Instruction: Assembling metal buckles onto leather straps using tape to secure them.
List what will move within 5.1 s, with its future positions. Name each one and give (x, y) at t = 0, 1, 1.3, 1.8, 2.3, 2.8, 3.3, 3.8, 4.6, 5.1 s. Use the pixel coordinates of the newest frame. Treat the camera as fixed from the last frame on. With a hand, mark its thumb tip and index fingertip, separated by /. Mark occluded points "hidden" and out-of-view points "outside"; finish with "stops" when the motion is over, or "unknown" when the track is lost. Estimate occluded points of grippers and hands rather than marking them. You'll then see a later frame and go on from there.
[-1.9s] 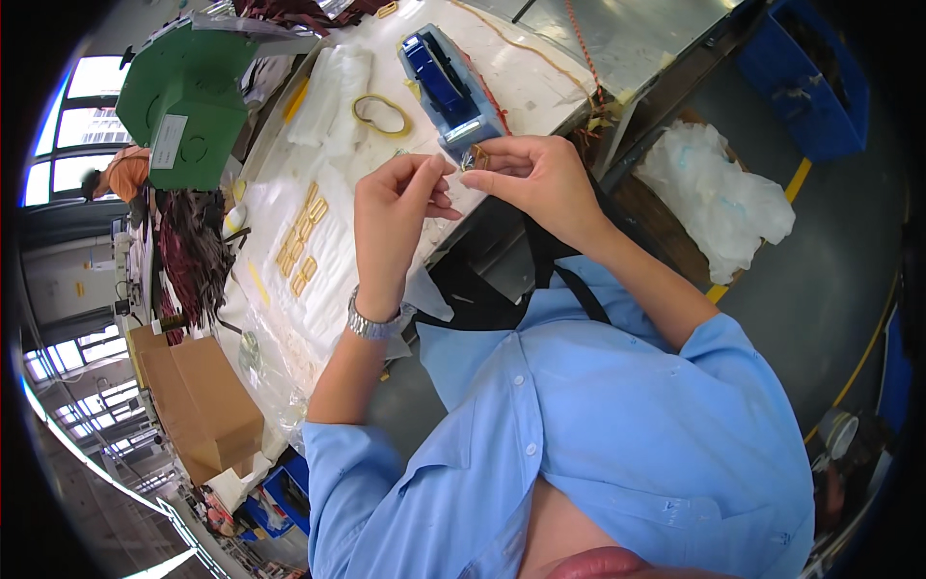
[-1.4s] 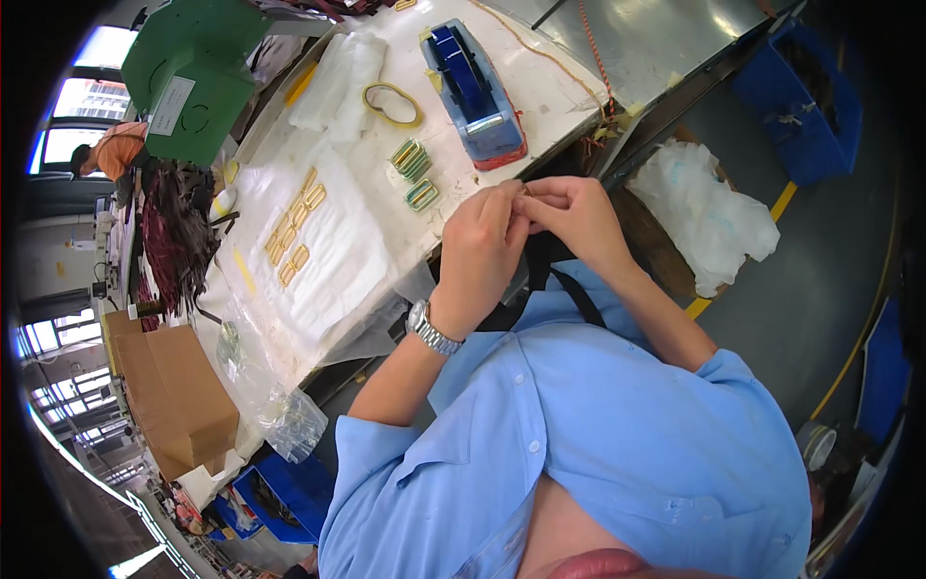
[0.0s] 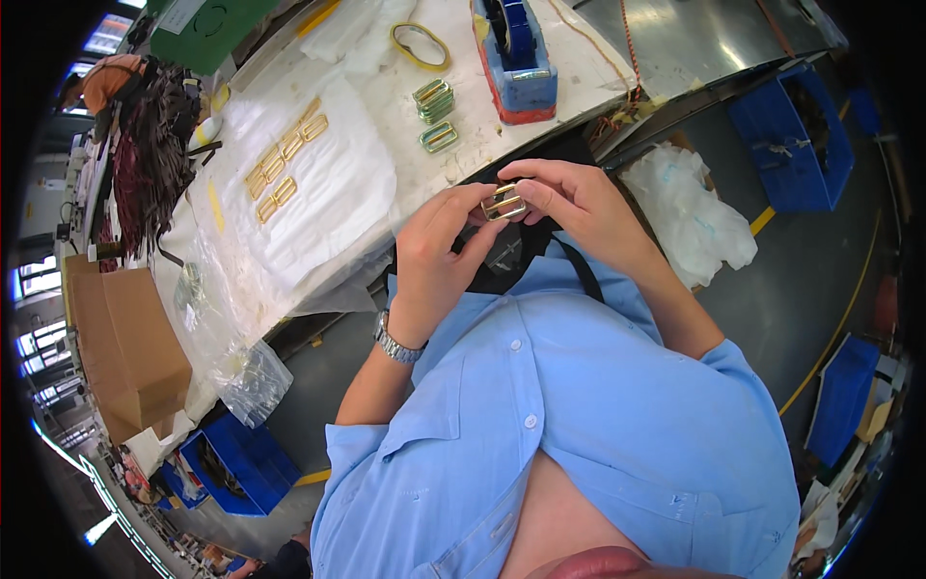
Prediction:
gold metal buckle: (503, 203) (439, 133) stops
gold metal buckle: (284, 191) (284, 191) (284, 191) (284, 191) (284, 191) (291, 184) (310, 161) (536, 218) (543, 214) (549, 216)
strip of clear blue tape: hidden hidden hidden (541, 146) (529, 170) (545, 173) (535, 188) (535, 178) (536, 168) (541, 168)
left hand: (496, 225)/(493, 192) (422, 142)/(413, 122) (475, 71)/(479, 57) (511, 27)/(514, 7) (489, 38)/(493, 9) (288, 193)/(285, 192) (303, 174)/(305, 170) (529, 222)/(536, 216) (540, 211)/(545, 212) (541, 206)/(550, 210)
right hand: (521, 189)/(506, 186) (572, 80)/(563, 75) (519, 71)/(526, 74) (558, 180)/(557, 185) (539, 218)/(543, 216) (551, 222)/(551, 226) (545, 228)/(538, 234) (553, 230)/(543, 230) (564, 220)/(536, 218) (567, 219)/(543, 224)

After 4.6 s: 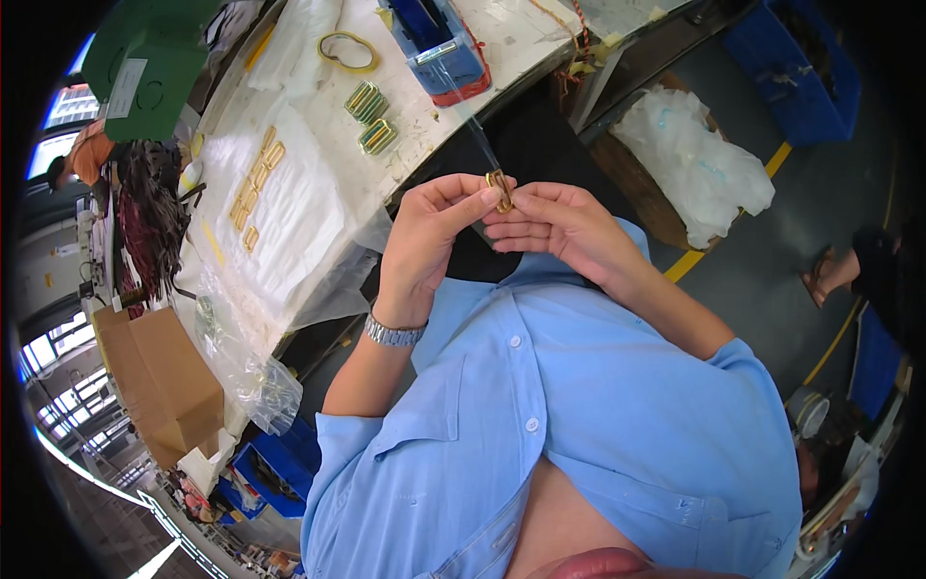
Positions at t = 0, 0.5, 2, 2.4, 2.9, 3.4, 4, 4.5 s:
gold metal buckle: (499, 191) (508, 191) (483, 164) (476, 140) (468, 137) (465, 126) (457, 111) (452, 100)
strip of clear blue tape: (482, 145) (490, 143) (475, 131) (473, 120) hidden hidden hidden hidden
left hand: (492, 190)/(501, 189) (498, 183)/(511, 184) (489, 190)/(484, 171) (478, 158)/(477, 153) (465, 122)/(463, 143) (458, 110)/(459, 135) (463, 148)/(459, 132) (457, 116)/(457, 109)
right hand: (521, 194)/(496, 197) (528, 191)/(506, 201) (488, 182)/(479, 150) (488, 162)/(475, 152) (480, 159)/(466, 97) (466, 151)/(464, 102) (457, 134)/(455, 109) (469, 103)/(456, 100)

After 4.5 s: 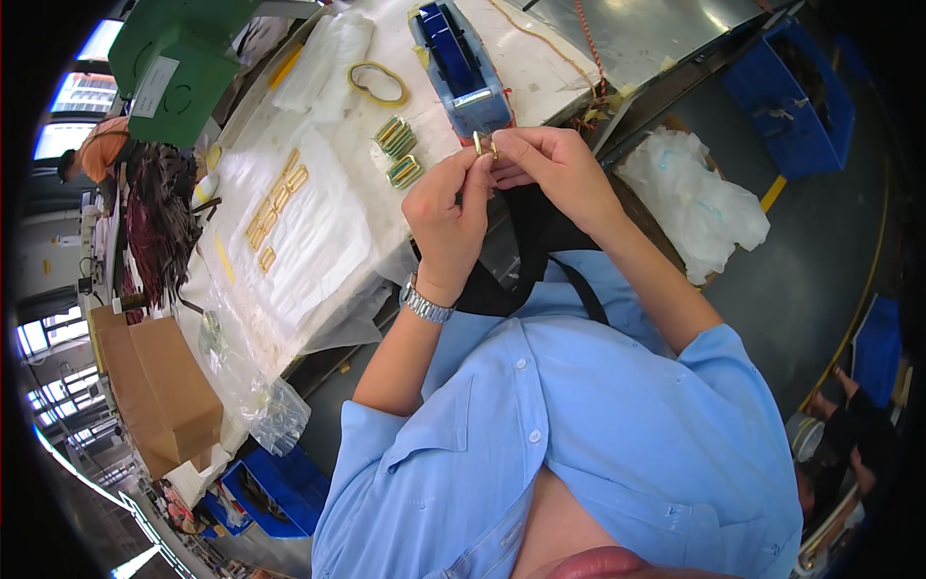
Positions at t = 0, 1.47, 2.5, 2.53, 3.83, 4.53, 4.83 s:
gold metal buckle: (485, 146) (499, 234) (404, 168) (403, 165) hidden (403, 170) (403, 170)
gold metal buckle: (266, 259) (266, 259) (266, 259) (266, 259) (266, 259) (268, 245) (269, 237)
left hand: (484, 159)/(484, 153) (486, 250)/(485, 217) (404, 186)/(389, 169) (403, 186)/(388, 169) (437, 56)/(425, 19) (273, 258)/(270, 258) (268, 244)/(271, 237)
right hand: (495, 147)/(481, 143) (509, 254)/(494, 219) (514, 92)/(512, 81) (511, 90)/(509, 82) (528, 225)/(531, 225) (522, 237)/(519, 241) (526, 234)/(519, 237)

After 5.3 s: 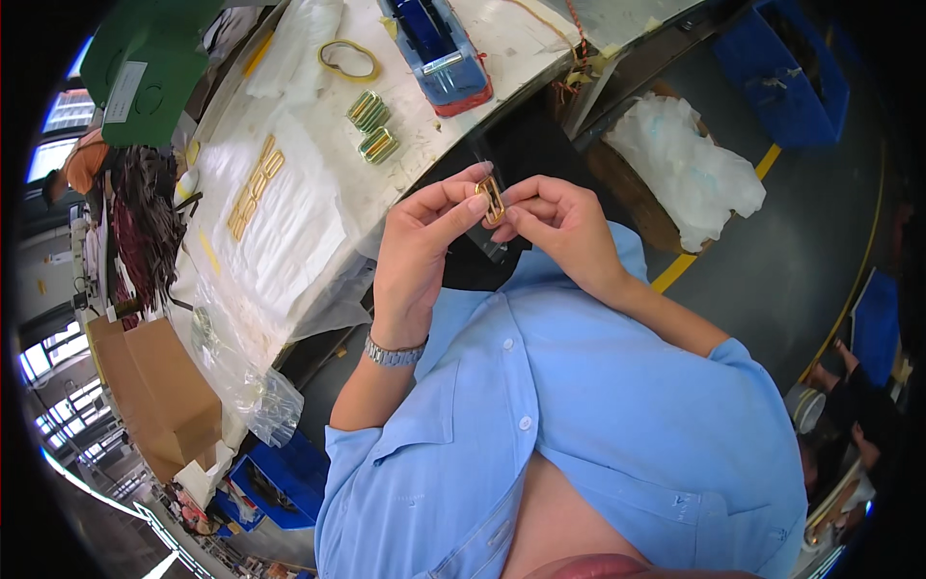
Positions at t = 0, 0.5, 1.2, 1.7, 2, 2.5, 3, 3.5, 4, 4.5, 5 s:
gold metal buckle: (491, 201) (495, 192) (502, 192) (488, 173) (483, 164) (481, 164) (470, 145) (465, 137) (454, 113) (458, 105) (467, 100)
strip of clear blue tape: (482, 155) (480, 148) (485, 147) (477, 140) (474, 136) (471, 135) hidden hidden hidden hidden hidden
left hand: (479, 202)/(486, 198) (486, 185)/(495, 185) (494, 182)/(509, 185) (484, 177)/(488, 187) (477, 162)/(479, 175) (482, 183)/(480, 171) (467, 136)/(471, 146) (456, 120)/(454, 139) (456, 147)/(452, 135) (457, 119)/(456, 112) (465, 104)/(475, 110)
right hand: (512, 210)/(502, 205) (515, 198)/(497, 198) (519, 193)/(496, 201) (499, 208)/(502, 195) (485, 186)/(480, 146) (485, 179)/(477, 153) (483, 170)/(470, 150) (466, 162)/(453, 114) (456, 135)/(453, 124) (465, 113)/(458, 87) (478, 117)/(471, 104)

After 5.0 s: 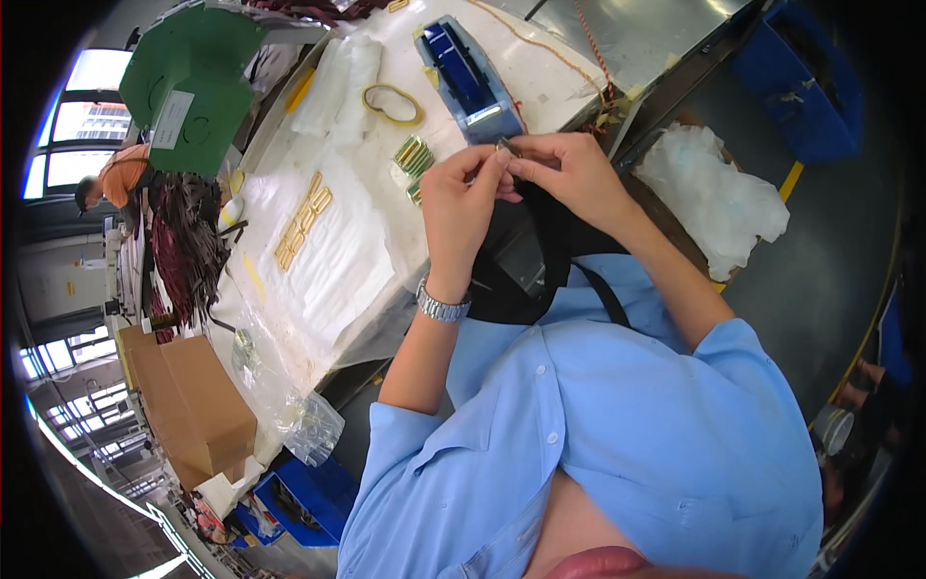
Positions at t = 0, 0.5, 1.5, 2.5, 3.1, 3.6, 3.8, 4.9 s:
gold metal buckle: (506, 149) (521, 231) (442, 209) (425, 189) stops
gold metal buckle: (321, 200) (321, 200) (321, 200) (321, 200) (321, 200) (321, 200) (321, 200) (521, 259)
strip of clear blue tape: hidden hidden hidden hidden (479, 140) (528, 206) (540, 196) (532, 231)
left hand: (505, 154)/(514, 158) (511, 225)/(511, 213) (449, 230)/(436, 204) (426, 158)/(414, 143) (455, 76)/(442, 48) (454, 80)/(419, 38) (310, 158)/(306, 153) (505, 259)/(514, 252)
right hand: (517, 165)/(510, 152) (536, 247)/(524, 213) (511, 243)/(490, 192) (493, 110)/(499, 106) (499, 161)/(503, 161) (548, 246)/(553, 245) (557, 253)/(560, 256) (550, 264)/(546, 264)

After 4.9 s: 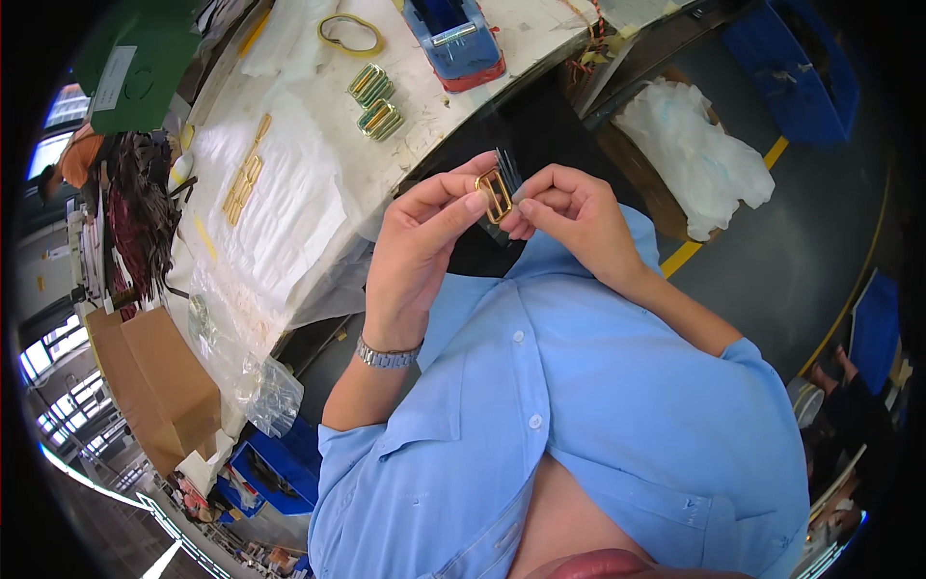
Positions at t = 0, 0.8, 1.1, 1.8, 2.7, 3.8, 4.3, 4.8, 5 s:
gold metal buckle: (495, 195) (522, 189) (524, 184) (521, 179) (510, 156) (493, 126) (492, 124) (488, 102) (484, 93)
strip of clear blue tape: (506, 166) (496, 134) (499, 131) (504, 129) (491, 116) hidden hidden hidden hidden
left hand: (474, 196)/(486, 189) (504, 186)/(512, 180) (501, 177)/(511, 174) (515, 175)/(528, 180) (505, 164)/(510, 167) (492, 140)/(495, 141) (478, 113)/(474, 131) (446, 108)/(443, 115) (483, 143)/(477, 124)
right hand: (526, 204)/(521, 205) (533, 191)/(511, 201) (539, 188)/(514, 199) (542, 189)/(520, 202) (509, 185)/(495, 126) (494, 149)/(494, 124) (487, 151)/(477, 102) (479, 133)/(472, 95) (477, 121)/(474, 98)

